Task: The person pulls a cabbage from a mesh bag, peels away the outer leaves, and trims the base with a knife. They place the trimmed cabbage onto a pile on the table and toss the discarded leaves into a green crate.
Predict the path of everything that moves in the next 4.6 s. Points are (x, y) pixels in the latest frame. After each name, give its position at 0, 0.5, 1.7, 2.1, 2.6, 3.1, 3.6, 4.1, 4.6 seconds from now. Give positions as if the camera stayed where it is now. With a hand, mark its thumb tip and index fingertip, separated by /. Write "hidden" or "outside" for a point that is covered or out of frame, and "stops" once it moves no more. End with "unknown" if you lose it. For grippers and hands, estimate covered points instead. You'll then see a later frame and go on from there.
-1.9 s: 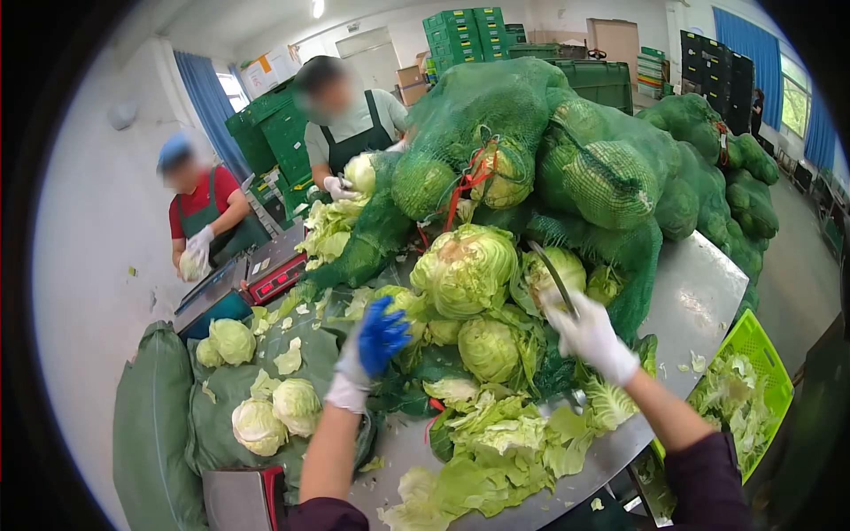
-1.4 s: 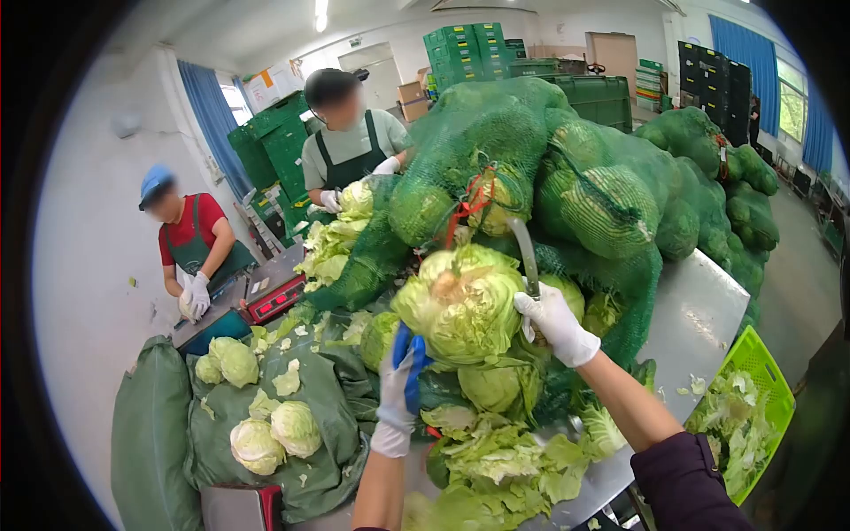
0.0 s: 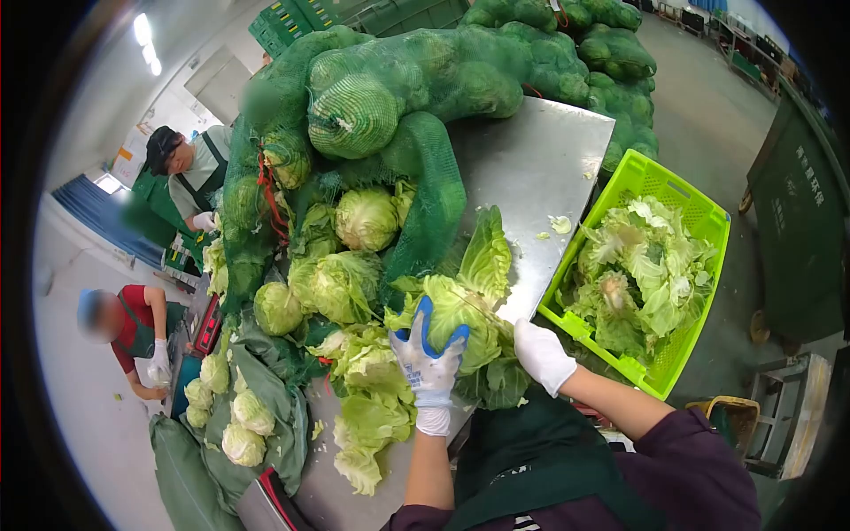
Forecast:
curved knife: hidden hidden hidden hidden (456, 267) (483, 281) (475, 237) hidden hidden
large pale cabbage: (458, 323) (442, 312) (475, 307) (457, 321) (441, 326) (445, 318) (449, 292) (471, 282) (464, 264)
large veined cabbage leaf: hidden hidden hidden hidden (456, 364) (346, 316) (348, 335) stops
left hand: (468, 334)/(426, 305) (426, 301)/(404, 287) (467, 302)/(444, 272) (445, 331)/(419, 307) (405, 356)/(386, 338) (407, 287)/(402, 277) (442, 308)/(410, 273) (471, 286)/(438, 257) (470, 269)/(432, 244)
right hand: (517, 338)/(518, 333) (497, 311)/(497, 308) (509, 262)/(507, 260) (483, 292)/(497, 272) (452, 311)/(470, 273) (479, 327)/(480, 285) (474, 277)/(472, 254) (495, 280)/(502, 244) (484, 267)/(497, 233)

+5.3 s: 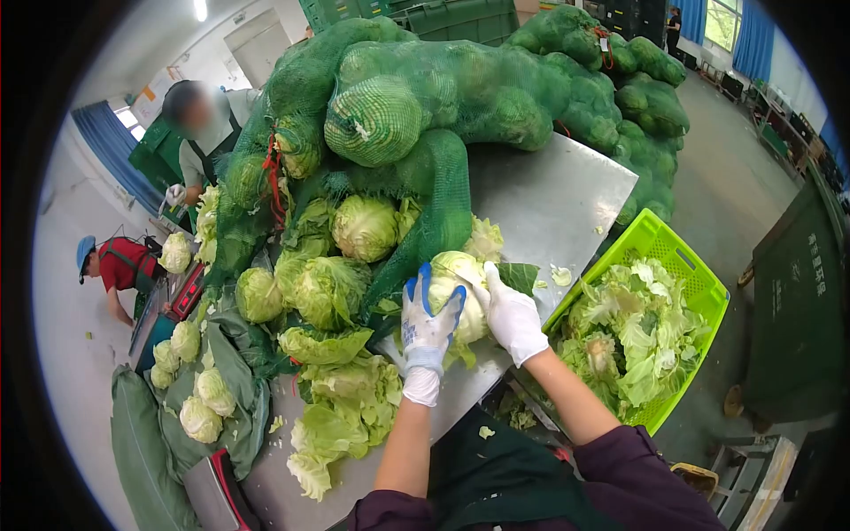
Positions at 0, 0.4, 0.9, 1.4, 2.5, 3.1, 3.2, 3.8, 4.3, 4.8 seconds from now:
large pale cabbage: (454, 296) (474, 313) (469, 334) (454, 345) (441, 355) (461, 354) (454, 356) (482, 337) (476, 344) (477, 361)
bunch of light green outer leaves: hidden hidden hidden hidden hidden hidden hidden (493, 277) (493, 277) (498, 295)
left hand: (463, 295)/(425, 267) (483, 325)/(443, 292) (473, 322)/(451, 282) (433, 348)/(409, 320) (413, 364)/(395, 338) (443, 372)/(427, 339) (432, 374)/(411, 343) (481, 339)/(459, 304) (489, 359)/(459, 315) (498, 389)/(476, 348)
right hand: (477, 290)/(498, 268) (491, 257)/(507, 255) (535, 272)/(541, 262) (601, 241)/(598, 246) (522, 258)/(526, 259) (474, 299)/(486, 299) (500, 282)/(505, 286) (495, 348)/(498, 318) (525, 296)/(550, 270) (523, 279)/(531, 275)

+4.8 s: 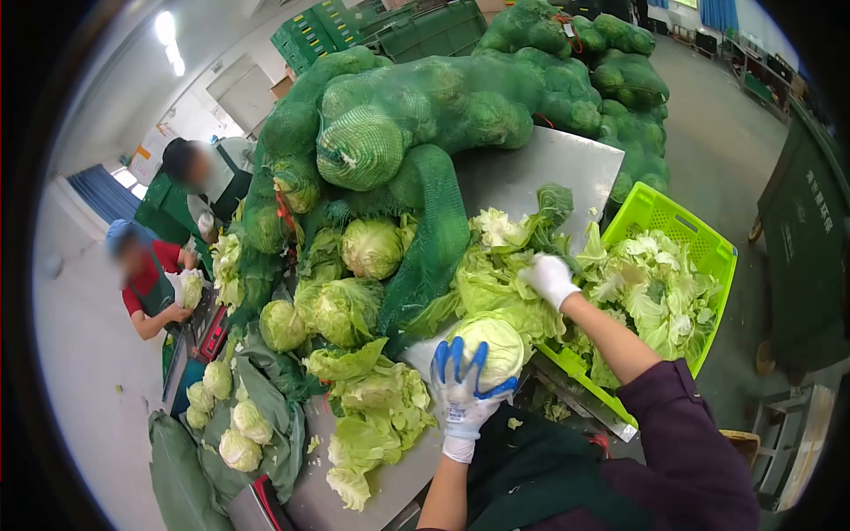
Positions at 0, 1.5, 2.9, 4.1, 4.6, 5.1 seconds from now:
large pale cabbage: (487, 352) (463, 346) (483, 328) (479, 347) (475, 359) (481, 362)
bunch of light green outer leaves: (502, 289) (516, 290) (507, 259) (523, 264) (510, 279) (511, 275)
left hand: (512, 376)/(484, 339) (452, 354)/(423, 335) (494, 338)/(456, 302) (471, 351)/(437, 316) (477, 368)/(437, 333) (482, 374)/(448, 338)
right hand: (525, 271)/(533, 266) (501, 299)/(517, 308) (503, 261)/(510, 260) (460, 318)/(482, 305) (519, 262)/(532, 264) (509, 291)/(516, 291)

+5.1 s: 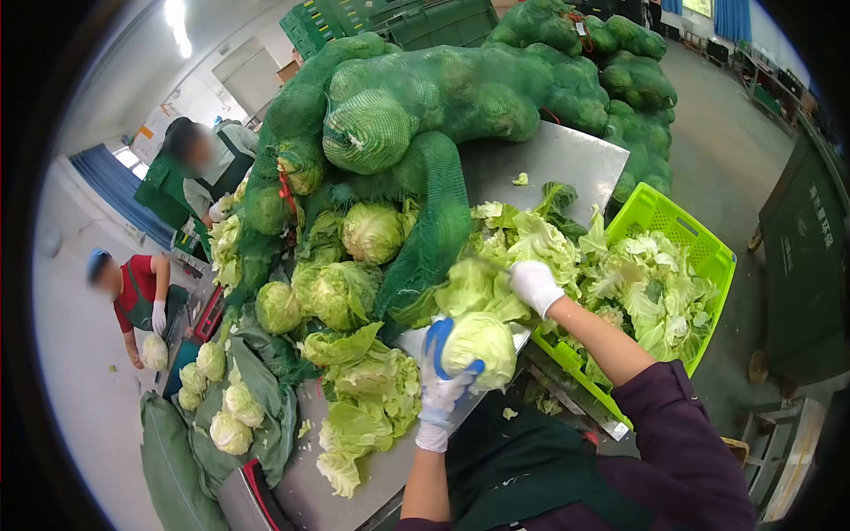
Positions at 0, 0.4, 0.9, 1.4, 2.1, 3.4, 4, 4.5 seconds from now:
large pale cabbage: (478, 350) (432, 359) (434, 367) (453, 360) (473, 329) (470, 346) (471, 344) (449, 342)
bunch of light green outer leaves: (511, 265) (549, 268) (617, 285) (626, 295) stops
left hand: (478, 363)/(446, 325) (410, 372)/(416, 347) (470, 384)/(461, 360) (434, 372)/(469, 349) (460, 315)/(445, 294) (456, 341)/(439, 313) (458, 345)/(433, 310) (437, 345)/(413, 318)
right hand: (509, 282)/(515, 283) (593, 267)/(593, 261) (674, 285)/(687, 293) (552, 336)/(552, 310) (493, 325)/(504, 305) (524, 221)/(542, 219) (535, 246)/(547, 239) (499, 260)/(513, 256)

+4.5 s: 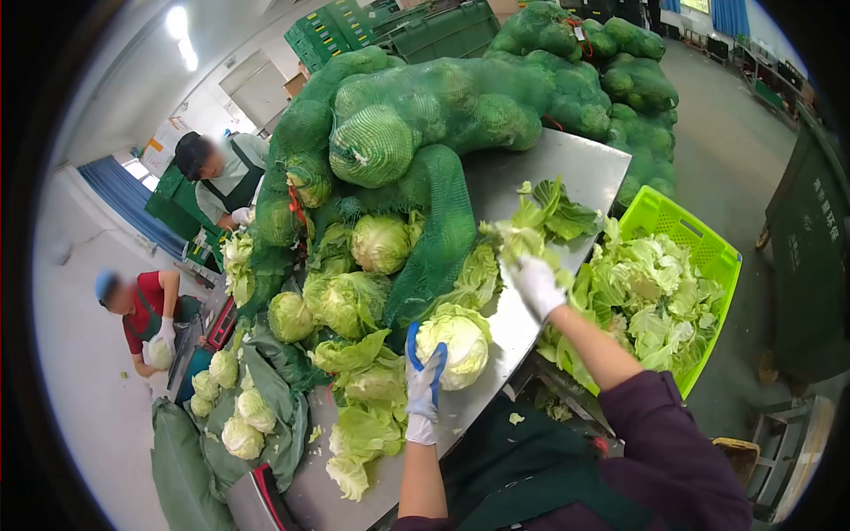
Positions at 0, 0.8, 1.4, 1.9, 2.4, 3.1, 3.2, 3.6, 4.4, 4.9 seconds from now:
curved knife: hidden hidden (530, 246) (475, 277) (486, 288) (495, 254) (496, 248) (500, 232) hidden hidden
large pale cabbage: (453, 348) (458, 356) (444, 372) (381, 411) (228, 404) (221, 398) stops
heap of loose cabbage leaves: (367, 409) (367, 409) (367, 409) (367, 409) (367, 409) (408, 362) (429, 347) (472, 307) (627, 301) (621, 334)
left hand: (442, 351)/(420, 325) (455, 366)/(421, 345) (470, 394)/(439, 367) (362, 440)/(350, 413) (220, 430)/(223, 417) (430, 411)/(382, 379) (452, 392)/(406, 358) (516, 336)/(477, 302) (650, 322)/(652, 293) (583, 367)/(579, 353)
right hand: (503, 268)/(517, 264) (503, 293)/(519, 296) (508, 259)/(515, 268) (468, 311)/(472, 316) (485, 316)/(490, 300) (541, 216)/(567, 175) (538, 214)/(550, 179) (503, 247)/(519, 249) (673, 277)/(678, 286) (696, 346)/(712, 347)

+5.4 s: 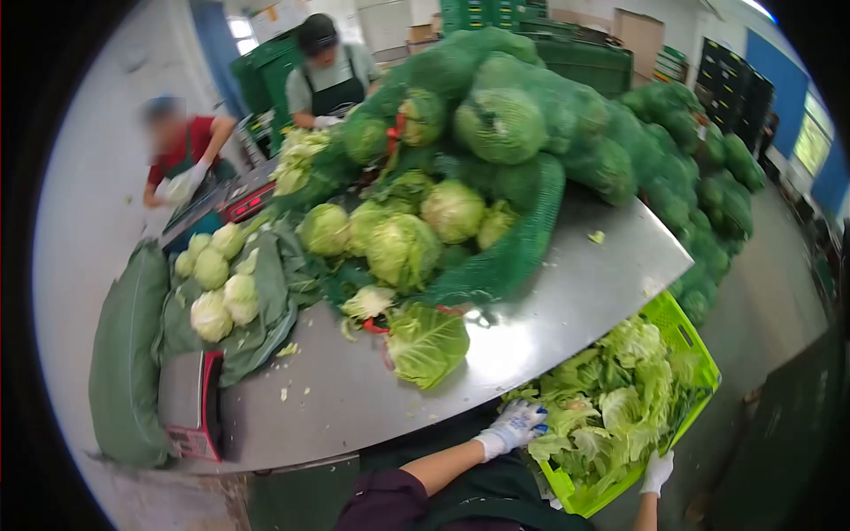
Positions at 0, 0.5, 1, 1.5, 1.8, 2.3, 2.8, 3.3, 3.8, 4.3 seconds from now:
green cabbage: (402, 250) (404, 252) (440, 281) (462, 350) (433, 349) (432, 340) (430, 341) (442, 335) (439, 324) (403, 340)
large veined cabbage leaf: (426, 345) (426, 343) (651, 379) stops
left hand: (542, 434)/(543, 417) (378, 245)/(371, 230) (451, 320)/(456, 294) (433, 315)/(438, 303) (443, 352)/(437, 310) (458, 349)/(428, 301) (435, 317)/(423, 292) (455, 305)/(439, 282) (439, 304)/(424, 279) (382, 322)/(377, 296)
right hand: (657, 452)/(663, 452) (456, 351)/(459, 353) (662, 381)/(676, 377) (477, 346)/(505, 319) (444, 342)/(452, 311) (472, 378)/(479, 376) (471, 368)/(474, 364) (469, 369)/(468, 360) (463, 356)/(463, 359) (446, 345)/(437, 328)

